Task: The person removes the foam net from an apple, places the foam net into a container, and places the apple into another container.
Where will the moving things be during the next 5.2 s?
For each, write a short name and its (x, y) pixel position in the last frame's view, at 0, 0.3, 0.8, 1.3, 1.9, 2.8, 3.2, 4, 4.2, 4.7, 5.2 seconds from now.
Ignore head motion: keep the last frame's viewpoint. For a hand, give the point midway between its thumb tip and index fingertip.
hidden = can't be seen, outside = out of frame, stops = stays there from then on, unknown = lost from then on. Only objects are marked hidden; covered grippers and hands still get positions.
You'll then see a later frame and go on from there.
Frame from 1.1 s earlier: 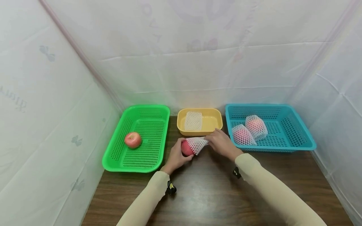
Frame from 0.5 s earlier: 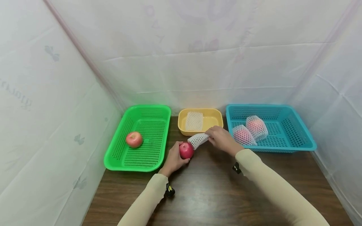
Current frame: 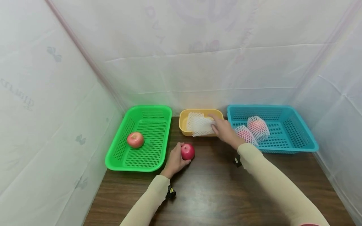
white foam net: (203, 126) (204, 120) (207, 113) (209, 114) (210, 118) (211, 119) stops
right hand: (204, 120) (207, 117) (207, 117) (207, 118) (207, 122) (210, 126) (201, 122) (200, 123) (201, 124) (201, 125) (195, 132)

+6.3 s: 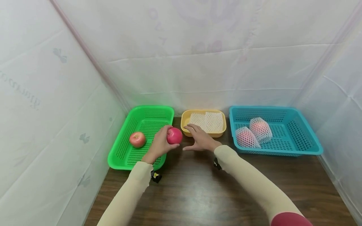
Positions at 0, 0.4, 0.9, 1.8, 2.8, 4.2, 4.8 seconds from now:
dark red apple: (174, 136) (166, 132) (156, 132) (150, 133) (151, 131) (155, 132) (155, 133)
left hand: (171, 136) (163, 132) (153, 132) (147, 133) (147, 132) (151, 132) (152, 133)
right hand: (179, 139) (172, 139) (166, 139) (162, 141) stops

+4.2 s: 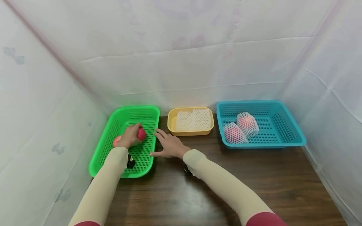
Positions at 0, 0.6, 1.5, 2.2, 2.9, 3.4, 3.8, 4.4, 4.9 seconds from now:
left hand: (137, 134) (138, 136) (137, 135) (137, 130) (137, 124) (138, 121) (140, 121) (149, 120) unknown
right hand: (146, 144) (146, 144) (146, 144) (146, 144) (150, 142) (163, 135) (174, 124) (187, 117) unknown

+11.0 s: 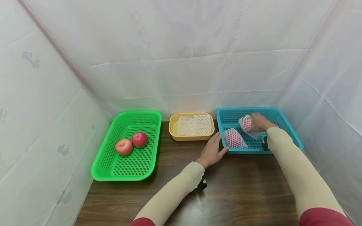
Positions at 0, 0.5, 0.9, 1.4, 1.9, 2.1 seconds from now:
pale apple in foam net: (248, 124) (249, 120) (247, 118) (246, 119) (242, 119) hidden
left hand: (221, 141) (220, 140) (218, 138) (213, 134) (209, 131) unknown

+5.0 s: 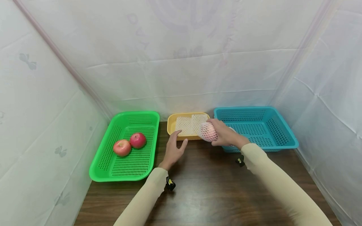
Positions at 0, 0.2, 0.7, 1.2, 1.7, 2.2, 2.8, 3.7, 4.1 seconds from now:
pale apple in foam net: (209, 131) (206, 132) (200, 136) (195, 140) (191, 143) (188, 147) (186, 150) stops
left hand: (180, 135) (179, 136) (176, 137) (174, 138) (172, 140) (171, 141) (170, 142) stops
right hand: (204, 132) (202, 132) (196, 136) (191, 140) (188, 143) (185, 147) (182, 150) stops

